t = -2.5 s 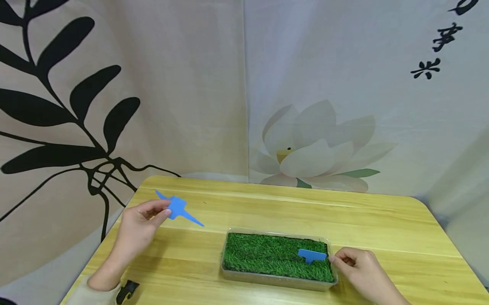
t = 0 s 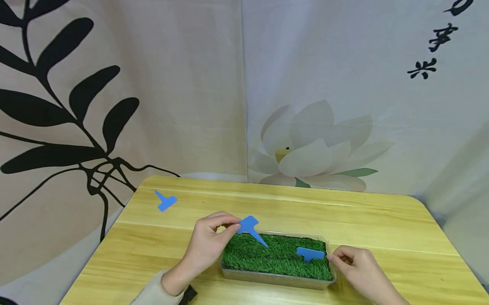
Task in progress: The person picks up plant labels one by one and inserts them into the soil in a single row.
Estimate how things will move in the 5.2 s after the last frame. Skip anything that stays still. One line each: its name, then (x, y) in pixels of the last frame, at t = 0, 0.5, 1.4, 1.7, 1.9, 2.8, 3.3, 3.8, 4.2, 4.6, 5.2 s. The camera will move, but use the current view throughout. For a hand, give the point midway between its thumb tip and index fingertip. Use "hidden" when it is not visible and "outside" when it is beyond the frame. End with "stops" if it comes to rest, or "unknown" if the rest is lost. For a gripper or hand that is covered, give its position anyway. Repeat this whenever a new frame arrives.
blue T-shaped plant label: (250, 228) (259, 231) (266, 239) (267, 240) (267, 241) (272, 247) (276, 249) stops
left hand: (239, 225) (249, 228) (259, 237) (260, 238) (261, 239) (267, 244) (272, 246) stops

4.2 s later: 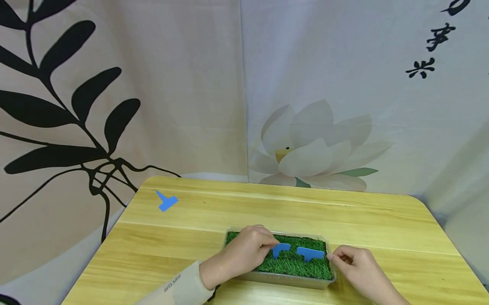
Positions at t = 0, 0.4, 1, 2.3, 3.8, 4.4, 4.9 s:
left hand: (274, 245) (274, 247) (273, 247) (249, 221) (184, 191) (173, 204) (172, 208)

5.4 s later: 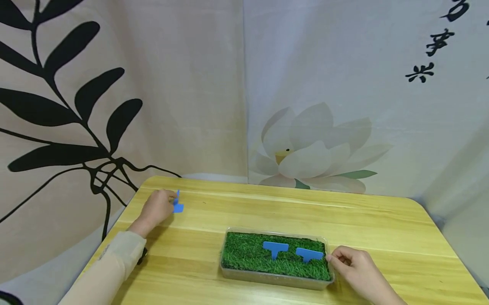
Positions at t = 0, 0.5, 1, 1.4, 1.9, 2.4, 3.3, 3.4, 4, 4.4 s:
left hand: (172, 202) (174, 211) (173, 210) (170, 207) (169, 210) (165, 207) (170, 208) (170, 208) (169, 207) (162, 207)

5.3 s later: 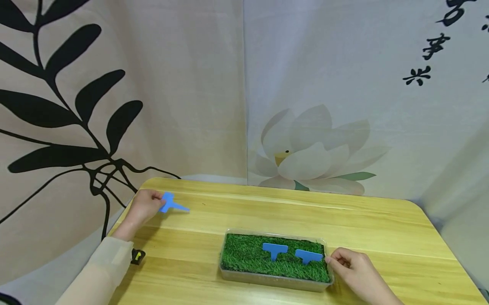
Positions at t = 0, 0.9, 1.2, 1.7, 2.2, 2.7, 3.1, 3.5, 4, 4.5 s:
blue T-shaped plant label: (170, 203) (183, 192) (192, 194) (201, 198) (209, 205) (220, 216) (227, 224) (232, 232) (234, 238) (234, 240)
left hand: (161, 200) (174, 192) (182, 193) (192, 198) (200, 204) (213, 214) (220, 221) (226, 228) (230, 234) (230, 236)

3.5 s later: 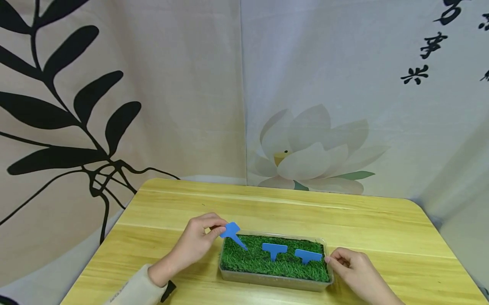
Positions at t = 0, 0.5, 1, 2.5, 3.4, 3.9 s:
blue T-shaped plant label: (231, 232) (233, 238) (233, 240) (241, 248) stops
left hand: (225, 228) (229, 234) (230, 236) (239, 243) stops

